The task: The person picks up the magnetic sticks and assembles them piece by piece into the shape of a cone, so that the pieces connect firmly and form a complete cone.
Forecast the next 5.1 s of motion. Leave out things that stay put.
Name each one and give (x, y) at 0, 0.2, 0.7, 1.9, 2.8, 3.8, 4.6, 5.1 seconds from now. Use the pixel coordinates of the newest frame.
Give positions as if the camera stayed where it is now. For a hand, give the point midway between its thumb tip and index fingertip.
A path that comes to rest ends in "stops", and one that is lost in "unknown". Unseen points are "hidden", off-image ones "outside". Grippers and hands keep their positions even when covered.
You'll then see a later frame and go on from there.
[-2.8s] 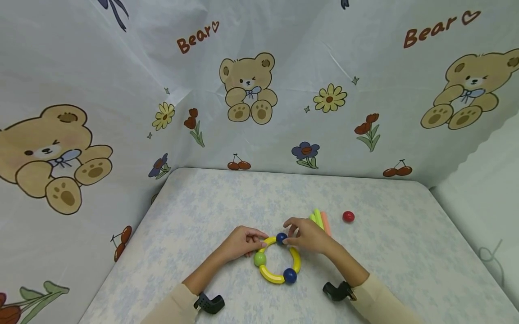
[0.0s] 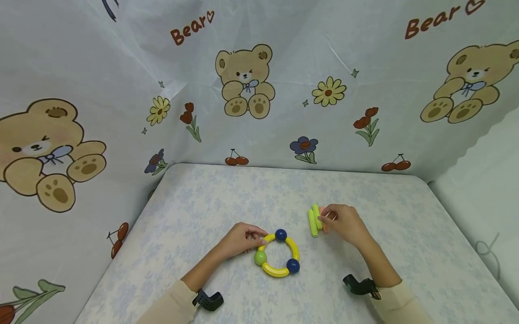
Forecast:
pink magnetic stick: (324, 218) (324, 218) (324, 219) (316, 213) (291, 223) (283, 222) (288, 225) (296, 227)
right hand: (324, 219) (332, 218) (329, 225) (323, 224) (295, 230) (288, 236) (289, 241) (296, 243)

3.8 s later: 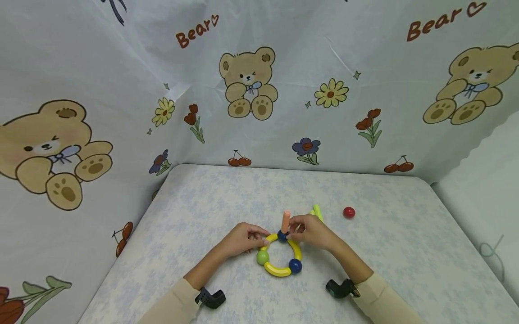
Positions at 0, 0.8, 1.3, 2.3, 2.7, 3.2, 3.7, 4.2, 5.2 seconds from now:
pink magnetic stick: (285, 222) (290, 225) (299, 227) (301, 232) (301, 237) (300, 245) (298, 250) (301, 255) (301, 255)
right hand: (290, 236) (291, 241) (299, 243) (302, 247) (301, 251) (299, 258) (309, 247) (327, 223) (324, 224)

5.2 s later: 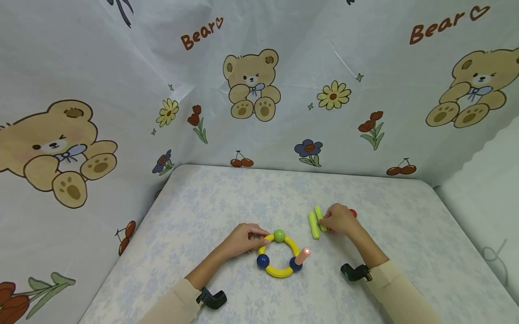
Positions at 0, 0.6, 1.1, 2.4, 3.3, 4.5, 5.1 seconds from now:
pink magnetic stick: (302, 257) (302, 257) (302, 257) (302, 257) (299, 260) (286, 259) (267, 255)
lime green magnetic stick: (320, 219) (316, 212) (298, 218) (285, 222) (287, 225) (299, 227) (299, 237)
right hand: (326, 225) (321, 220) (302, 225) (292, 236) (300, 248) (297, 238) (301, 248)

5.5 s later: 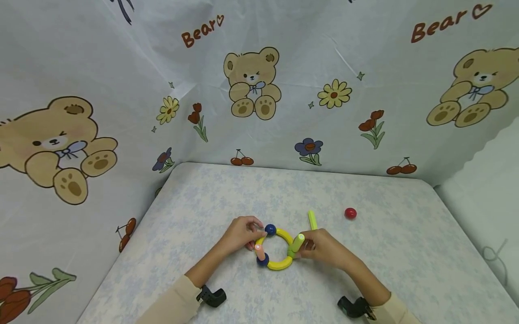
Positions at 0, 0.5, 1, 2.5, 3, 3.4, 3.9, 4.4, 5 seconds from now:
lime green magnetic stick: (297, 243) (298, 248) (298, 256) stops
lime green magnetic stick: (312, 220) (312, 220) (312, 220) (312, 224) (303, 217) (295, 214) (287, 219) stops
left hand: (269, 233) (263, 243) (272, 237) stops
right hand: (299, 254) (300, 258) (304, 264) (317, 230) (307, 222) (298, 220) (290, 226) (288, 227) (304, 215)

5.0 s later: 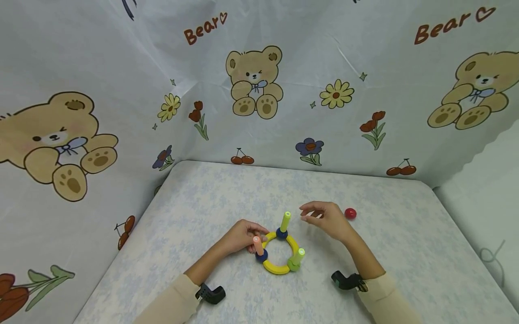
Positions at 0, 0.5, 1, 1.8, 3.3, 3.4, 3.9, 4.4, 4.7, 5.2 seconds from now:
red magnetic ball: (350, 213) (350, 213) (350, 213) (350, 213) (322, 202) (320, 202) (305, 207) (293, 209) stops
left hand: (272, 238) (272, 238) (272, 238) (272, 238) (272, 238) (272, 238) (272, 238) (272, 238) (272, 238) (258, 242)
right hand: (305, 215) (338, 199) (353, 202) (353, 212) (326, 202) (324, 202) (309, 208) (296, 210) stops

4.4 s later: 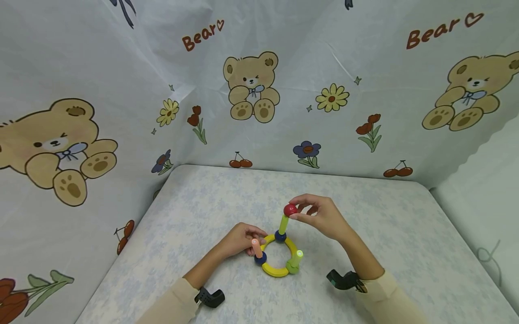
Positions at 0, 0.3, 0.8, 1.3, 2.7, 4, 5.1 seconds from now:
pink magnetic stick: (257, 248) (257, 248) (257, 248) (261, 245) (267, 244) stops
lime green magnetic stick: (297, 258) (297, 258) (297, 258) (297, 258) (297, 258) (294, 255) (288, 249)
red magnetic ball: (290, 211) (287, 212) (288, 211) (287, 213) (277, 228) stops
left hand: (270, 240) (270, 240) (256, 244) (266, 249) (273, 244) (279, 229) (282, 230)
right hand: (294, 211) (291, 213) (292, 212) (291, 215) (283, 227) (296, 259) (288, 251)

